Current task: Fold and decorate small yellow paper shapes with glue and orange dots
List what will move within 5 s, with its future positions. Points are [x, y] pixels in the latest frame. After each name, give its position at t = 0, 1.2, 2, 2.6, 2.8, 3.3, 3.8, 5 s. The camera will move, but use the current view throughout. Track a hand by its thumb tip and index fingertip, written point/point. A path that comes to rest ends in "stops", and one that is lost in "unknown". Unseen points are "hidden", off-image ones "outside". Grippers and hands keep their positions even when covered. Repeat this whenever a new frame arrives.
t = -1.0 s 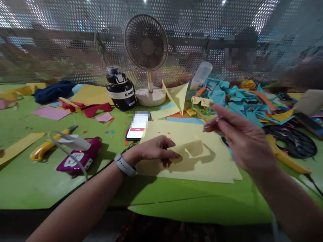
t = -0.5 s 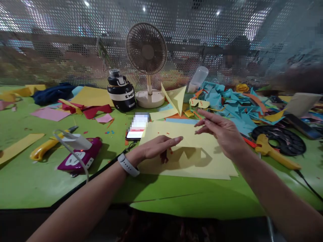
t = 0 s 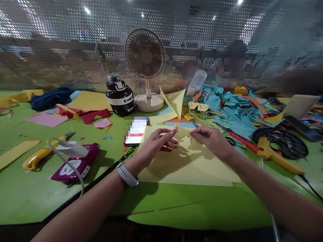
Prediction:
small yellow paper shape with orange dots: [182, 134] [178, 128] [180, 130] stops
metal tweezers: [196, 126] [208, 140] stops
yellow hot glue gun: [273, 154] [266, 148] [272, 123] [208, 130] [207, 132] [206, 133] stops
left hand: [174, 131]/[173, 132] [171, 131]/[168, 132] [173, 133]/[172, 135] [176, 134]/[176, 137] [177, 135]/[177, 137] [178, 136]/[178, 138] stops
right hand: [190, 134]/[189, 138] [266, 150]/[264, 141] [265, 133]/[265, 130] [200, 139]/[200, 150] [198, 140]/[199, 151] [197, 141]/[200, 152] [198, 142]/[200, 153] [195, 147]/[198, 151]

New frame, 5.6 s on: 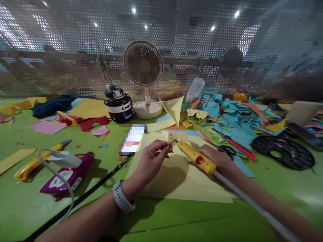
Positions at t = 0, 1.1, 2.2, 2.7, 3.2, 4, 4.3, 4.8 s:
small yellow paper shape with orange dots: [176, 138] [166, 128] [164, 133] [166, 135] [168, 137] stops
metal tweezers: [203, 152] [203, 152] [172, 146] [166, 147] stops
yellow hot glue gun: [197, 158] [267, 160] [259, 157] stops
left hand: [173, 146]/[174, 148] [161, 134]/[159, 135] [158, 136]/[157, 136] [159, 137]/[159, 138] [161, 140]/[160, 141] stops
right hand: [195, 162]/[195, 160] [267, 157]/[261, 152] [181, 146]/[182, 146] [175, 147]/[177, 149] stops

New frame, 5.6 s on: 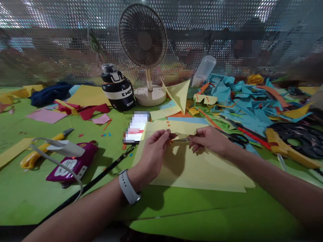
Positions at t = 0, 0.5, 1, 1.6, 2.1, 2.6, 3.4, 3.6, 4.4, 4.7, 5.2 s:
small yellow paper shape with orange dots: [180, 128] [180, 127] [178, 127] [178, 127] [178, 127] [177, 127] [177, 127] [177, 127] [172, 123] [171, 123] [177, 128]
left hand: [171, 131]/[170, 133] [169, 130]/[169, 131] [167, 129]/[167, 130] [169, 130]/[167, 131] [168, 130]/[168, 132] [168, 130]/[168, 131] [168, 130]/[167, 131] [168, 130]/[167, 131] [163, 127]/[162, 129] [163, 126]/[161, 128] [170, 132]/[169, 133]
right hand: [186, 140]/[191, 144] [185, 138]/[190, 141] [183, 138]/[186, 141] [181, 139]/[183, 141] [182, 141]/[184, 143] [181, 141]/[184, 143] [182, 142]/[184, 143] [182, 143]/[184, 143] [180, 138]/[183, 141] [184, 138]/[189, 141] [184, 138]/[190, 141]

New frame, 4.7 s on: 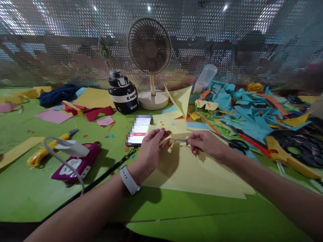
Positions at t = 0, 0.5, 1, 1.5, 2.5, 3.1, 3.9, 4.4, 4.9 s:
small yellow paper shape with orange dots: [173, 127] [179, 132] [179, 132] [181, 132] [186, 133] stops
metal tweezers: [182, 141] [185, 140] [185, 139] [187, 137] [189, 137] [189, 137] [189, 137] [194, 132] [191, 135]
left hand: [165, 130]/[164, 132] [172, 136]/[171, 136] [172, 136]/[171, 137] [174, 137]/[172, 138] [181, 139]/[180, 140] [184, 141]/[181, 142] [183, 139]/[179, 142] stops
right hand: [185, 142]/[189, 145] [185, 142]/[191, 145] [188, 142]/[192, 145] [191, 138]/[194, 143] [192, 137]/[197, 143] [193, 137]/[197, 144] [193, 137]/[197, 144] [200, 132]/[201, 138] [197, 137]/[196, 141]

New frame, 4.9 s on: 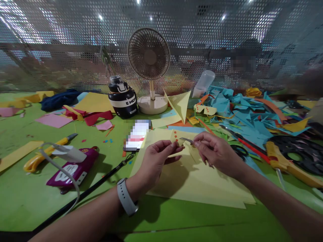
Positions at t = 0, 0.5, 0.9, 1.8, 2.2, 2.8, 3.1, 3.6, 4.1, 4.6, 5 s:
small yellow paper shape with orange dots: [184, 138] [184, 137] [184, 137] [186, 143] [189, 147] [185, 151] [186, 148] [183, 143] [183, 142] [179, 148] [178, 146]
metal tweezers: [188, 141] [188, 141] [187, 141] [203, 124] [198, 135] [194, 139] [196, 139] [207, 124] [201, 121] [206, 113] [211, 128]
left hand: [178, 143]/[177, 145] [179, 144]/[177, 146] [178, 143]/[176, 146] [184, 148]/[182, 151] [186, 154]/[184, 156] [187, 155]/[180, 161] [181, 144]/[181, 156] [180, 146]/[175, 153] [177, 142]/[174, 150] [182, 146]/[180, 149] [181, 145]/[177, 148]
right hand: [194, 143]/[194, 147] [194, 143]/[193, 147] [193, 144]/[193, 148] [201, 135]/[192, 131] [190, 142]/[193, 149] [187, 147]/[189, 153] [188, 144]/[193, 152] [200, 127]/[198, 135] [193, 134]/[194, 137] [198, 123]/[199, 130] [215, 137]/[210, 133]

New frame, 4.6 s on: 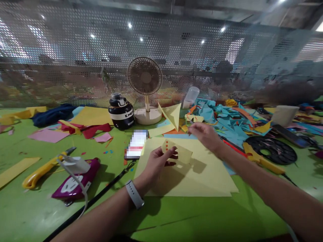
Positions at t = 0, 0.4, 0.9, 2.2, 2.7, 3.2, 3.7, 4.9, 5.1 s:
metal tweezers: [193, 121] [198, 132] [221, 102] [200, 151] [205, 156] [205, 156] hidden hidden hidden
yellow hot glue gun: [258, 157] [258, 157] [258, 157] [258, 157] [251, 151] [267, 133] [209, 147] [211, 150] [211, 150]
right hand: [189, 129]/[190, 134] [203, 140]/[199, 137] [219, 110]/[212, 108] [206, 155]/[199, 152] [258, 160]/[252, 151] [247, 138]/[244, 137] [200, 155]/[202, 160] [201, 158]/[206, 165] [200, 158]/[208, 165]

